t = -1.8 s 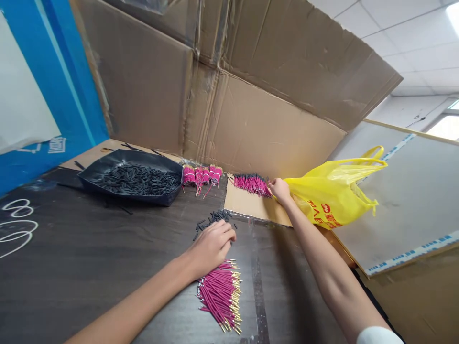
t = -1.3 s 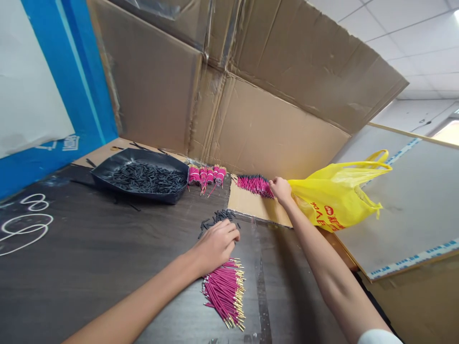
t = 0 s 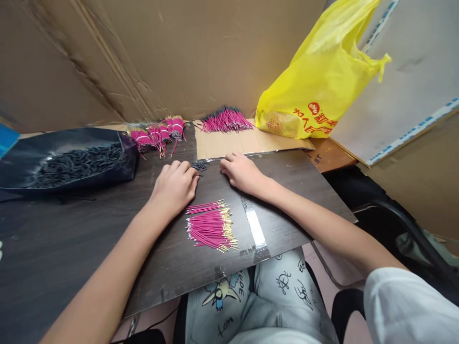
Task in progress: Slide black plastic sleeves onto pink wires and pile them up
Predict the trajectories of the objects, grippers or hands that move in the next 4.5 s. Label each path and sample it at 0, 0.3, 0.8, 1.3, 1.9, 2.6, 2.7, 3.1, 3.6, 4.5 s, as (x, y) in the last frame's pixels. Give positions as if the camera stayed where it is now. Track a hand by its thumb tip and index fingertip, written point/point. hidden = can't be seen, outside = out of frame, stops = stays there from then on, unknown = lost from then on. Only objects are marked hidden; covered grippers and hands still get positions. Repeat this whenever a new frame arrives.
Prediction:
left hand: (198, 176)/(196, 180) (199, 176)/(197, 179) (210, 176)/(210, 181) (212, 181)/(211, 178) (212, 181)/(212, 178) (213, 182)/(214, 180) (212, 182)/(214, 180) (215, 183)/(215, 183) stops
right hand: (226, 170)/(224, 172) (224, 171)/(221, 172) (214, 177)/(210, 178) (216, 175)/(213, 179) (214, 180)/(212, 180) (216, 181)/(214, 182) (217, 182)/(214, 183) (218, 184)/(214, 185) stops

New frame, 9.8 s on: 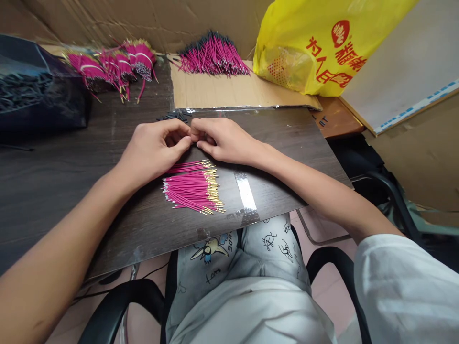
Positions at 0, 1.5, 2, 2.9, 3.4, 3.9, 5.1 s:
left hand: (193, 141)/(195, 141) (193, 136)/(193, 131) (195, 140)/(192, 131) (199, 137)/(192, 135) stops
right hand: (203, 143)/(198, 144) (200, 134)/(196, 135) stops

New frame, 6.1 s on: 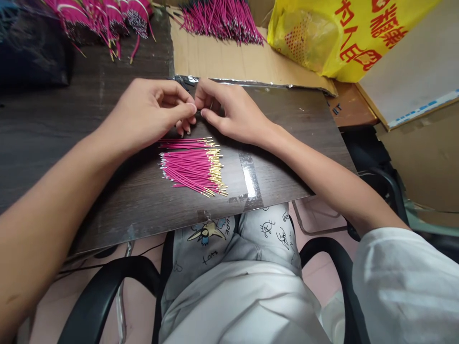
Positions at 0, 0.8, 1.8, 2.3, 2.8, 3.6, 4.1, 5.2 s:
left hand: (197, 111)/(197, 114) (194, 112)/(196, 115) (199, 115)/(200, 117) (199, 115)/(200, 117) (205, 117)/(202, 117) (202, 116)/(202, 116) stops

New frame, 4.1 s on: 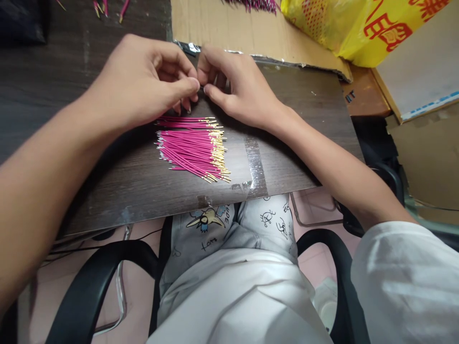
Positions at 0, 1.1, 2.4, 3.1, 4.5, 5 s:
small black plastic sleeve: (202, 88) (204, 92) (198, 78) hidden hidden (205, 87)
left hand: (202, 89)/(204, 88) (200, 92)/(203, 91) (207, 72)/(198, 72) (175, 66)/(178, 71) (166, 71)/(175, 80) (190, 120)/(189, 123)
right hand: (209, 97)/(209, 90) (220, 94)/(206, 88) (206, 78)/(206, 82) (180, 73)/(183, 76) (221, 5)/(227, 27) (214, 94)/(215, 94)

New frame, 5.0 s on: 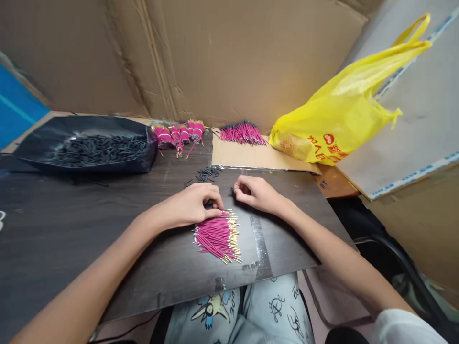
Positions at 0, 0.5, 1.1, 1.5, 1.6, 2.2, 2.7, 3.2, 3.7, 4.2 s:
pink wire with gold tip: (219, 211) (223, 204) (224, 197) (224, 195) (223, 194) (224, 192) (226, 191) (226, 188) (224, 185) (221, 185)
left hand: (222, 212)/(221, 213) (227, 203)/(221, 206) (224, 197)/(219, 200) (222, 194)/(218, 196) (222, 193)/(217, 196) (222, 192)/(219, 194) (225, 191)/(221, 194) (223, 193)/(220, 194) (224, 188)/(221, 190) (222, 187)/(217, 190)

